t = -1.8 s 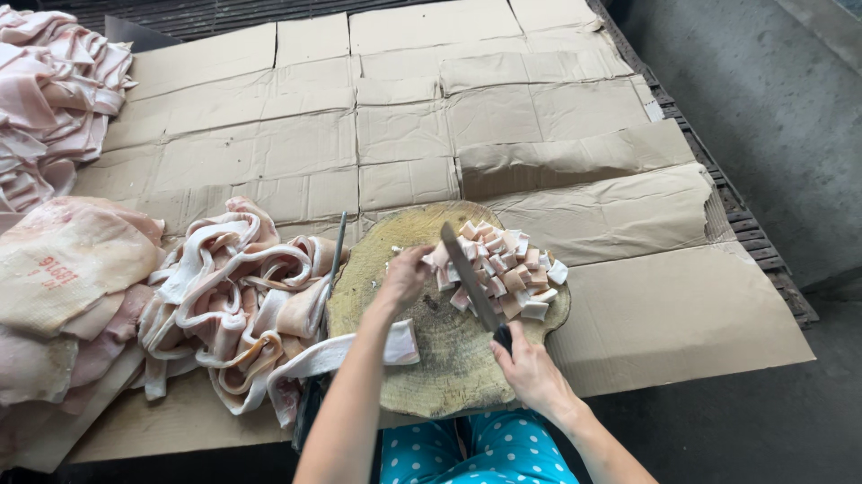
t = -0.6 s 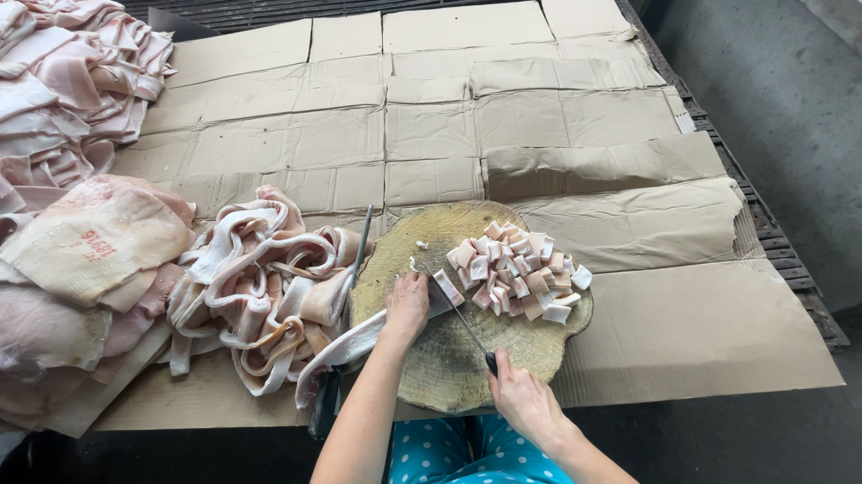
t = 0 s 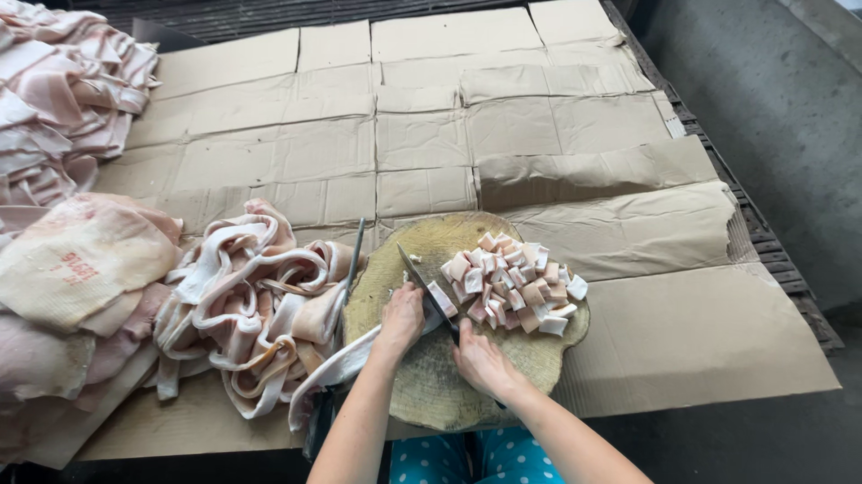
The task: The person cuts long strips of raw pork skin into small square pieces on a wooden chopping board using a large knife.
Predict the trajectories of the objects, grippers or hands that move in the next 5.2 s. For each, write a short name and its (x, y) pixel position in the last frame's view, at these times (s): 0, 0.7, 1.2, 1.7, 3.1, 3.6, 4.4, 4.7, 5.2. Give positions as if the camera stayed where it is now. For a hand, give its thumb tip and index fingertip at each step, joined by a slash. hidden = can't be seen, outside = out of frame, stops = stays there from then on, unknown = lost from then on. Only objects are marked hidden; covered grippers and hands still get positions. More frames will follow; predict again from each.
large knife with dark handle: (434, 298) (461, 278) (488, 355) (471, 357) (525, 299) (493, 335) (476, 328) (467, 342) (446, 306)
left hand: (418, 303)/(422, 300) (395, 299)/(407, 269) (450, 331)/(441, 311) (431, 323)/(436, 321) (474, 286)/(453, 266) (418, 299)/(411, 266) (428, 310)/(428, 293) (420, 304)/(424, 298) (429, 297)/(429, 300)
right hand: (455, 346)/(468, 322) (481, 331)/(491, 318) (514, 413)/(529, 395) (493, 398)/(506, 377) (536, 355)/(548, 342) (514, 387)/(526, 376) (498, 384)/(510, 368) (490, 394)/(504, 374) (465, 353)/(478, 335)

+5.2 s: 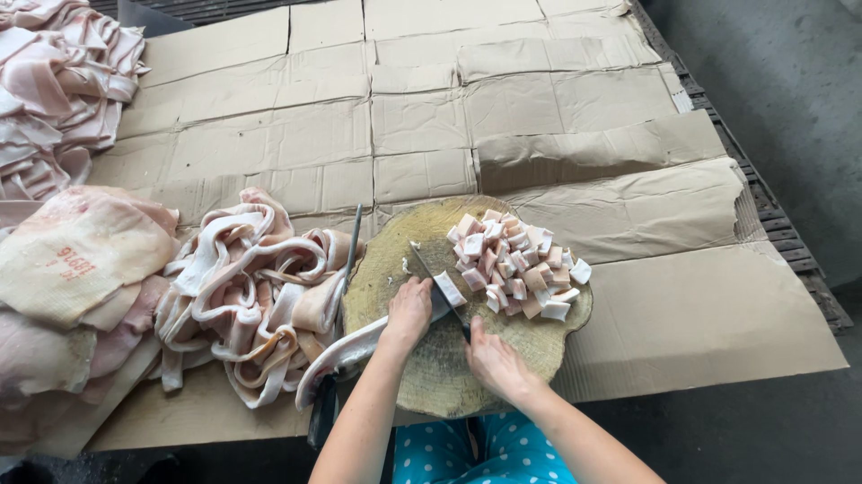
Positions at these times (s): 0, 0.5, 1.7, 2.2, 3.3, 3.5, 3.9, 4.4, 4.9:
large knife with dark handle: (446, 296) (426, 260) (492, 322) (485, 341) (474, 270) (506, 280) (474, 317) (460, 330) (454, 342)
left hand: (429, 286)/(428, 288) (423, 302)/(435, 292) (454, 312)/(443, 296) (439, 304)/(444, 295) (448, 294)/(443, 271) (416, 283)/(413, 258) (396, 311)/(386, 306) (409, 303)/(409, 282) (408, 303)/(415, 289)
right hand: (466, 343)/(479, 325) (443, 301)/(456, 284) (514, 379)/(526, 367) (511, 397)/(525, 383) (492, 321)/(504, 316) (518, 338)/(529, 332) (501, 363)/(514, 352) (486, 385)/(500, 367) (475, 395)/(492, 367)

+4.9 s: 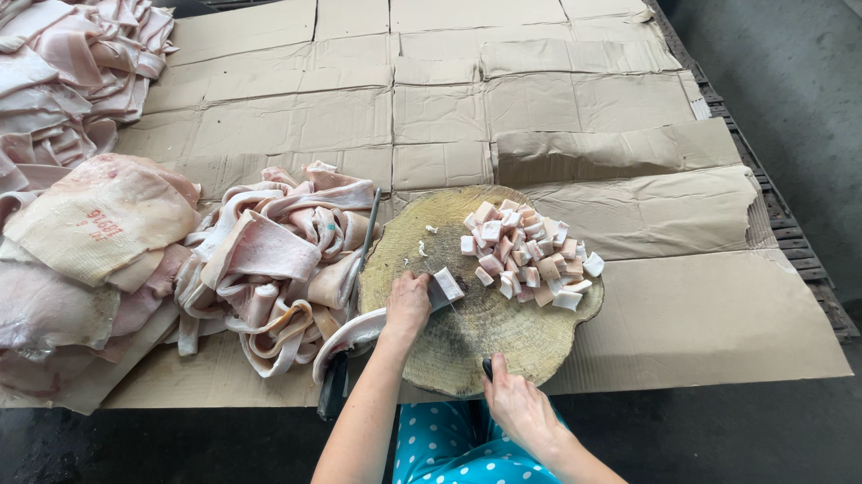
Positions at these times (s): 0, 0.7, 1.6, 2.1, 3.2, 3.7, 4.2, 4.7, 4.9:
large knife with dark handle: (466, 329) (421, 253) (502, 331) (481, 308) (488, 302) (498, 297) (478, 317) (481, 317) (464, 290)
long strip of pork skin: (376, 323) (371, 322) (378, 317) (378, 317) (380, 320) (394, 309) (390, 317) stops
left hand: (421, 290)/(428, 276) (423, 287)/(426, 276) (466, 308)/(461, 298) (458, 309)/(465, 303) (404, 308)/(394, 302) (431, 289)/(430, 271) (438, 281)/(441, 268) (433, 278)/(436, 278) (437, 276)/(441, 273)
right hand: (484, 381)/(502, 356) (444, 296)/(457, 279) (533, 394)/(546, 378) (505, 363)/(519, 340) (511, 352)/(524, 342) (519, 350)/(531, 339) (498, 369)/(513, 354) (501, 365)/(514, 343) (484, 335)/(497, 316)

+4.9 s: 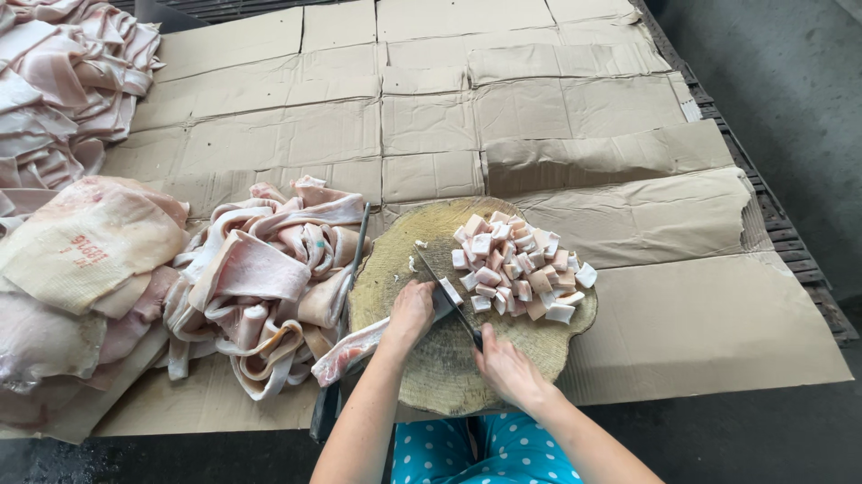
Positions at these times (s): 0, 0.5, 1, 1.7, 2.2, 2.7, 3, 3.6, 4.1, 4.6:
large knife with dark handle: (454, 305) (430, 272) (463, 280) (496, 281) (452, 342) (434, 314) (410, 284) (481, 278) (481, 340) (470, 333)
left hand: (427, 291)/(431, 287) (427, 302)/(435, 288) (418, 293)/(417, 281) (418, 308)/(413, 294) (403, 299)/(406, 292) (409, 297)/(410, 299) (410, 305)/(411, 296) (427, 289)/(449, 270) (454, 320)/(442, 303) (438, 313)/(443, 309)
right hand: (475, 351)/(488, 330) (452, 316)/(466, 298) (483, 329)/(495, 311) (506, 322)/(516, 316) (481, 397)/(495, 374) (459, 360)/(471, 338) (432, 327)/(445, 305) (499, 334)/(512, 312) (505, 398)/(521, 381) (490, 388)/(508, 365)

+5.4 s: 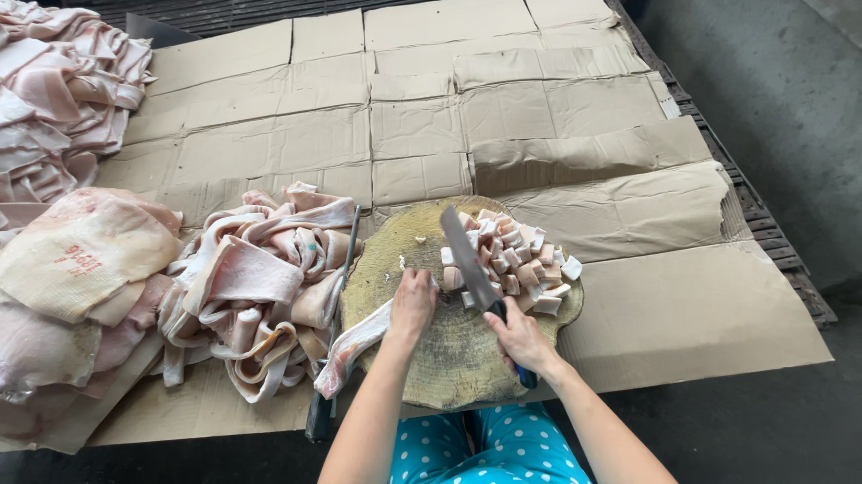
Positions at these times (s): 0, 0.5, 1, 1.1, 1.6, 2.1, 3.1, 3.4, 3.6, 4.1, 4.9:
large knife with dark handle: (475, 274) (458, 304) (471, 313) (470, 314) (461, 334) (430, 287) (457, 323) (456, 333) (442, 313) (414, 276) (442, 323)
long strip of pork skin: (358, 337) (372, 327) (394, 323) (387, 329) stops
left hand: (435, 290)/(427, 279) (391, 321)/(375, 310) (421, 301)/(419, 286) (415, 304)/(419, 289) (417, 296)/(420, 289) (420, 292)/(423, 290) (414, 297)/(412, 291) (407, 294)/(411, 294) (406, 298)/(413, 293) (410, 299)/(414, 290) (406, 306)/(406, 298)
right hand: (488, 315)/(497, 310) (485, 351)/(497, 341) (493, 362)/(506, 348) (495, 367)/(509, 353) (485, 383)/(501, 362) (455, 329)/(466, 310) (486, 373)/(499, 352) (489, 384)/(501, 360) (473, 360)/(484, 336) (440, 322)/(451, 297) (475, 373)/(487, 350)

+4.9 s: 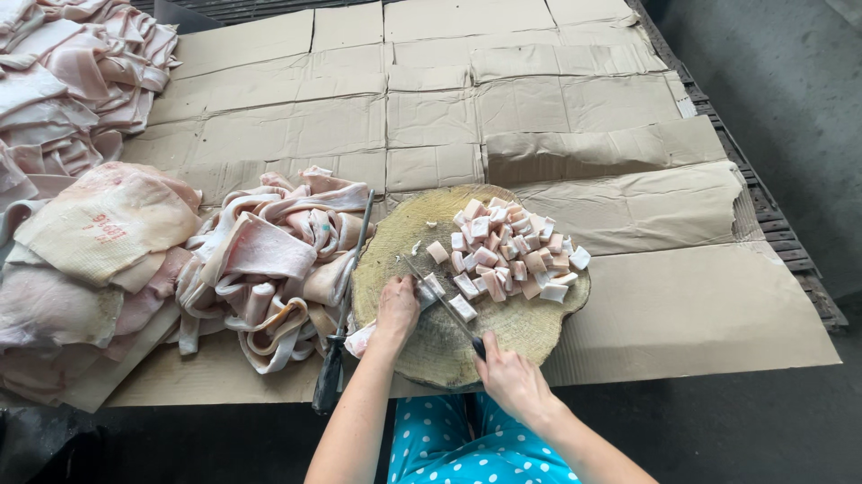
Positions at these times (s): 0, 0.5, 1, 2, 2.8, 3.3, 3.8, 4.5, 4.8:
large knife with dark handle: (447, 308) (435, 303) (413, 275) (463, 314) (428, 270) (457, 262) (459, 320) (425, 276) (419, 258)
long strip of pork skin: (389, 317) (383, 325) (383, 326) (401, 311) (398, 310) (400, 313) (404, 303) (401, 313) (401, 309)
right hand: (477, 357)/(490, 336) (465, 351)/(475, 328) (441, 315)/(447, 299) (492, 363)/(506, 345) (453, 312)/(463, 299) (473, 296)/(486, 285) (488, 367)/(502, 342) (449, 319)/(460, 303) (441, 295)/(454, 285)

